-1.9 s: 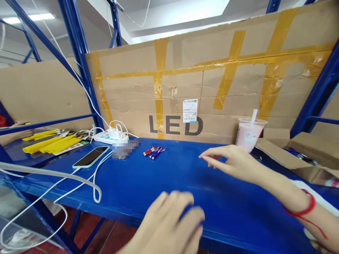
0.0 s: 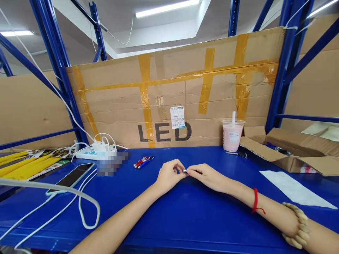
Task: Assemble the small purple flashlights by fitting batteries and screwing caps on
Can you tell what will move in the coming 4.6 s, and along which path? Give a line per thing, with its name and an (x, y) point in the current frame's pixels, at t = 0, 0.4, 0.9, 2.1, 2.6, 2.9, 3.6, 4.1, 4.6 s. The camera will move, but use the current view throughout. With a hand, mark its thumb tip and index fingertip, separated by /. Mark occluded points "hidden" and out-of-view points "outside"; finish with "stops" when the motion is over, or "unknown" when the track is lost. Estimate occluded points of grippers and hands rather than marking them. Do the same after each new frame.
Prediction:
purple flashlight barrel: (184, 171) (193, 167) (192, 168) (192, 169) (192, 171) (191, 171) (183, 164) (176, 155) (175, 157)
left hand: (188, 174)/(184, 170) (176, 155)/(181, 158) (170, 153)/(177, 157) (170, 154)/(177, 158) (170, 154)/(177, 158) (177, 158)/(181, 161) (183, 164)/(186, 163) (174, 154)/(177, 153) (176, 157)/(179, 153)
right hand: (186, 170)/(191, 181) (187, 168)/(186, 173) (186, 170)/(187, 175) (187, 171)/(188, 177) (186, 174)/(187, 178) (187, 174)/(187, 177) (192, 181)/(184, 162) (197, 174)/(194, 170) (196, 167)/(197, 166)

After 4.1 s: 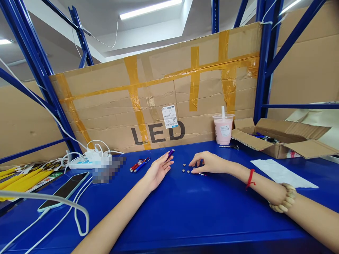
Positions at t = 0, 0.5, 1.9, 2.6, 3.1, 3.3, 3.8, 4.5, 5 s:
purple flashlight barrel: (170, 155) (169, 156) (165, 159) (168, 161) (169, 161) (168, 161) (169, 162) (171, 162) (168, 160)
purple flashlight head section: (202, 174) (202, 174) (185, 159) (182, 159) (184, 165) (183, 165) (181, 165) (182, 164) (181, 160)
left hand: (169, 154)/(171, 152) (171, 157)/(172, 152) (181, 159)/(170, 163) (186, 163)/(172, 165) (186, 164)/(174, 166) (184, 162)/(173, 165) (180, 161)/(174, 167) (181, 161)/(174, 167) (183, 163)/(173, 164)
right hand: (192, 172)/(190, 168) (190, 165)/(192, 164) (184, 157)/(183, 161) (181, 161)/(180, 162) (185, 165)/(183, 166) (183, 167)/(179, 165) (181, 169)/(182, 173) (181, 164)/(184, 171) (182, 160)/(181, 166)

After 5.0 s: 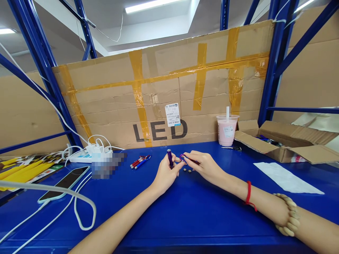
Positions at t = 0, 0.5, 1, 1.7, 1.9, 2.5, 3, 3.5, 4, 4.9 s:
purple flashlight barrel: (170, 158) (169, 159) (170, 162) (170, 160) (174, 164) (178, 166) (178, 167) (172, 163) (172, 163) (175, 164)
purple flashlight head section: (185, 159) (193, 158) (196, 164) stops
silver button battery: (185, 169) (185, 169) (185, 169) (185, 169) (185, 169) (185, 169) (185, 169) (185, 169) (185, 171) (182, 157)
left hand: (186, 162)/(175, 162) (179, 166)/(173, 163) (177, 171)/(176, 166) (177, 156)/(174, 166) (181, 161)/(177, 170) (184, 165)/(184, 171) (183, 167)/(184, 172) (179, 160)/(186, 162) (179, 161)/(187, 162) (180, 165)/(183, 160)
right hand: (185, 159)/(183, 164) (192, 159)/(191, 160) (189, 165)/(184, 162) (190, 164)/(190, 167) (188, 159)/(188, 160) (184, 163)/(182, 164) (184, 167)/(181, 167) (187, 175)/(183, 170) (186, 173)/(184, 173) (185, 159)/(182, 159)

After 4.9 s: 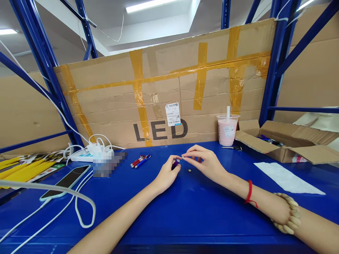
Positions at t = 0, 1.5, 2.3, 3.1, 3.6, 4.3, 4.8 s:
purple flashlight head section: (198, 162) (198, 162) (198, 162) (198, 162) (198, 162) (198, 162) (198, 169)
silver button battery: (190, 171) (189, 173) (189, 171) (189, 171) (181, 163) hidden hidden
left hand: (180, 165)/(183, 160) (179, 166)/(185, 168) (180, 165)/(184, 169) (182, 164)/(184, 169) (184, 166)/(186, 170) (187, 168)/(186, 167) (179, 167)/(182, 163)
right hand: (185, 158)/(181, 158) (189, 173)/(192, 174) (190, 171)/(191, 172) (188, 170)/(191, 171) (181, 163)/(181, 165) (184, 164)/(184, 162) (191, 173)/(188, 171)

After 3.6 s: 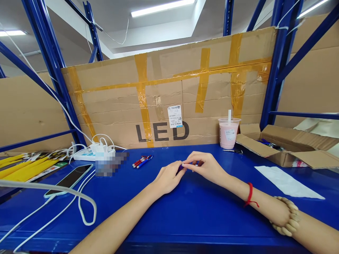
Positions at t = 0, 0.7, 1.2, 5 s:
purple flashlight barrel: (181, 167) (181, 166) (178, 170) (198, 177)
left hand: (186, 168)/(187, 172) (188, 169)/(187, 168) (181, 168)/(183, 164) unknown
right hand: (183, 164)/(183, 166) (185, 165)/(185, 164) (193, 174)/(189, 172) (187, 156)/(178, 160)

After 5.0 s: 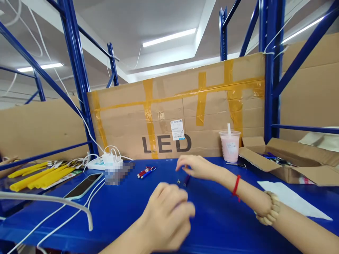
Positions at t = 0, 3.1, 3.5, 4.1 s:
right hand: (186, 167)/(177, 171) (178, 177)/(176, 175) (178, 171)/(177, 169) (180, 169)/(178, 168)

